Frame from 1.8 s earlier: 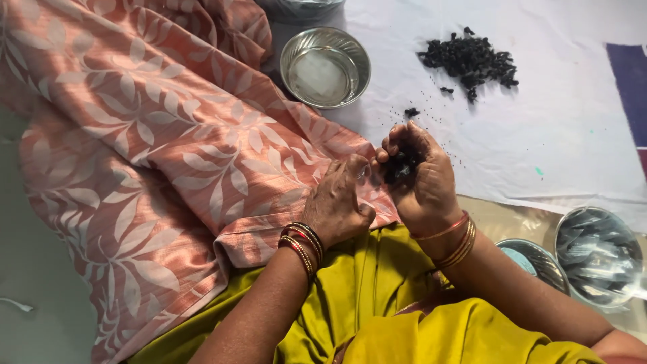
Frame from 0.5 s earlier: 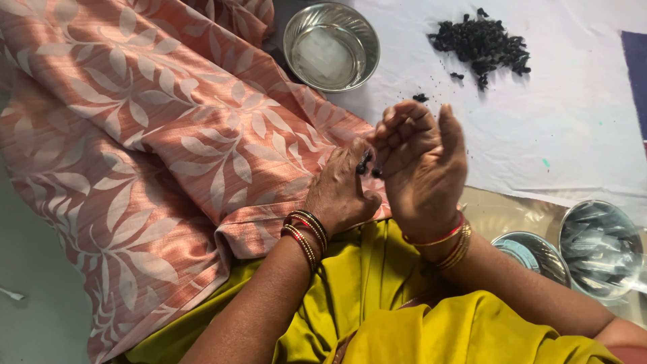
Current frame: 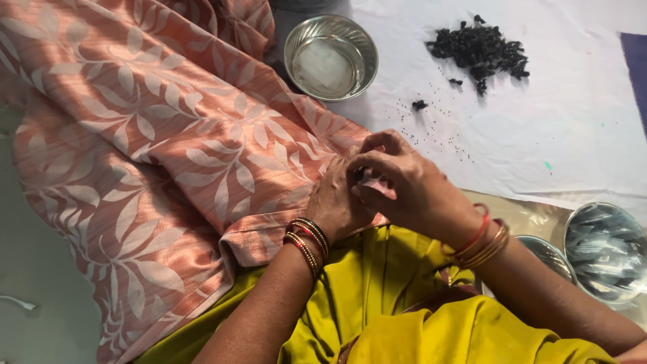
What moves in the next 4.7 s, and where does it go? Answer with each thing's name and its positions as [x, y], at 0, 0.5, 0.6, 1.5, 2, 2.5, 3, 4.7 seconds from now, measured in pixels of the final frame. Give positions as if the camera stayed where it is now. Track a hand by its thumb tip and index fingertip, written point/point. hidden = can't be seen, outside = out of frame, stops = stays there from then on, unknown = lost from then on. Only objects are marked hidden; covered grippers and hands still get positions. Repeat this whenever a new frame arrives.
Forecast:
small clear plastic pouch: [370, 182] [367, 181] [369, 171] [346, 165] [345, 175] [351, 171] [350, 178] hidden
left hand: [379, 187]/[371, 154] [371, 186]/[364, 157] [371, 189]/[364, 155] [360, 182]/[347, 149] [356, 193]/[350, 163] [353, 191]/[347, 161] [358, 194]/[356, 161] [385, 250]/[402, 227]
right hand: [357, 191]/[354, 165] [367, 171]/[370, 160] [382, 160]/[381, 150] [375, 181]/[365, 166] [394, 191]/[393, 191] [374, 177]/[369, 167] [391, 174]/[380, 163] [411, 142]/[412, 135]

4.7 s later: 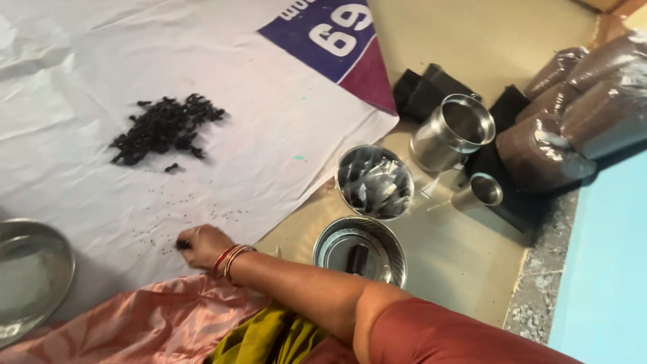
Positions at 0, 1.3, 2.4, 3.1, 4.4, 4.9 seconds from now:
left hand: [246, 361]/[238, 329] outside outside outside outside unknown
right hand: [178, 253]/[174, 245] outside outside outside outside outside

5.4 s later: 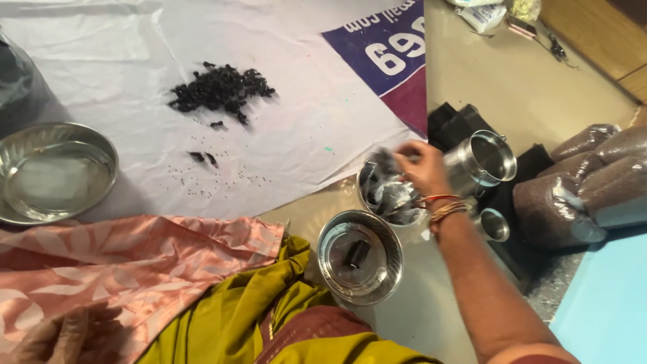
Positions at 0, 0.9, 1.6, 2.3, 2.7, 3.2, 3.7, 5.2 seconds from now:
small clear plastic pouch: [383, 167] [406, 191] [413, 182] [414, 204] [424, 200] [422, 228] [244, 286] [237, 279]
small black stapler: [357, 254] [357, 254] [357, 254] [357, 254] [357, 254] [357, 254] hidden [502, 273]
right hand: [390, 157]/[391, 154] [413, 186]/[412, 184] [426, 181]/[424, 178] [426, 203]/[423, 200] [435, 199]/[434, 196] [430, 215]/[426, 212] [266, 279]/[253, 271] [490, 274]/[509, 272]

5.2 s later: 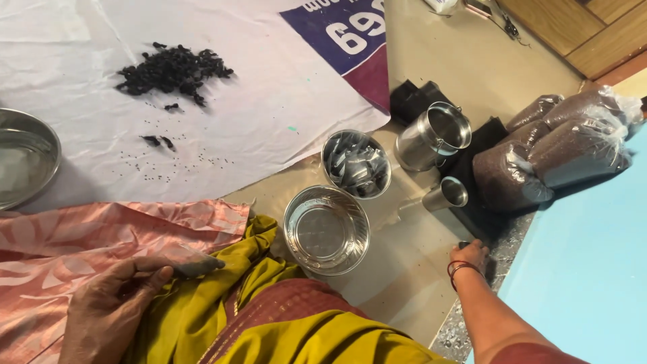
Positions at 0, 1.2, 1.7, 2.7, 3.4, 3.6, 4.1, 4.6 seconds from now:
small clear plastic pouch: [196, 266] [327, 204] hidden hidden hidden hidden hidden hidden
small bunch of black dried pieces: hidden hidden hidden hidden [158, 127] [175, 126] [164, 143] [205, 128]
left hand: [164, 278]/[168, 264] [196, 277]/[189, 263] [181, 284]/[176, 276] outside outside outside outside outside
right hand: [455, 247]/[472, 245] [324, 200]/[323, 193] [319, 207]/[315, 191] [184, 120]/[186, 100] [169, 128]/[156, 122] [188, 116]/[187, 111] [170, 147]/[164, 138] [200, 121]/[208, 124]

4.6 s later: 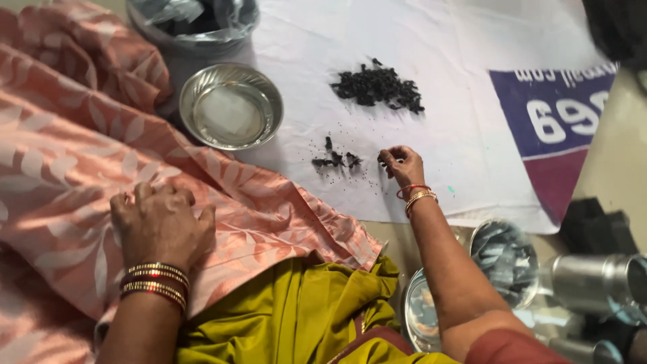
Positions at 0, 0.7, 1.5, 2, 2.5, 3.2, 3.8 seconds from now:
small bunch of black dried pieces: [385, 162] [376, 154] [399, 149] [403, 150] [405, 149] [400, 145] [394, 142]
left hand: [206, 209]/[183, 202] [202, 198]/[178, 195] [207, 200]/[184, 195] stops
right hand: [382, 152]/[385, 156] [385, 154]/[384, 143] [411, 147]/[412, 145] [402, 155]/[404, 151] [416, 154]/[419, 153] [363, 155]/[359, 145] [397, 141]/[397, 139]

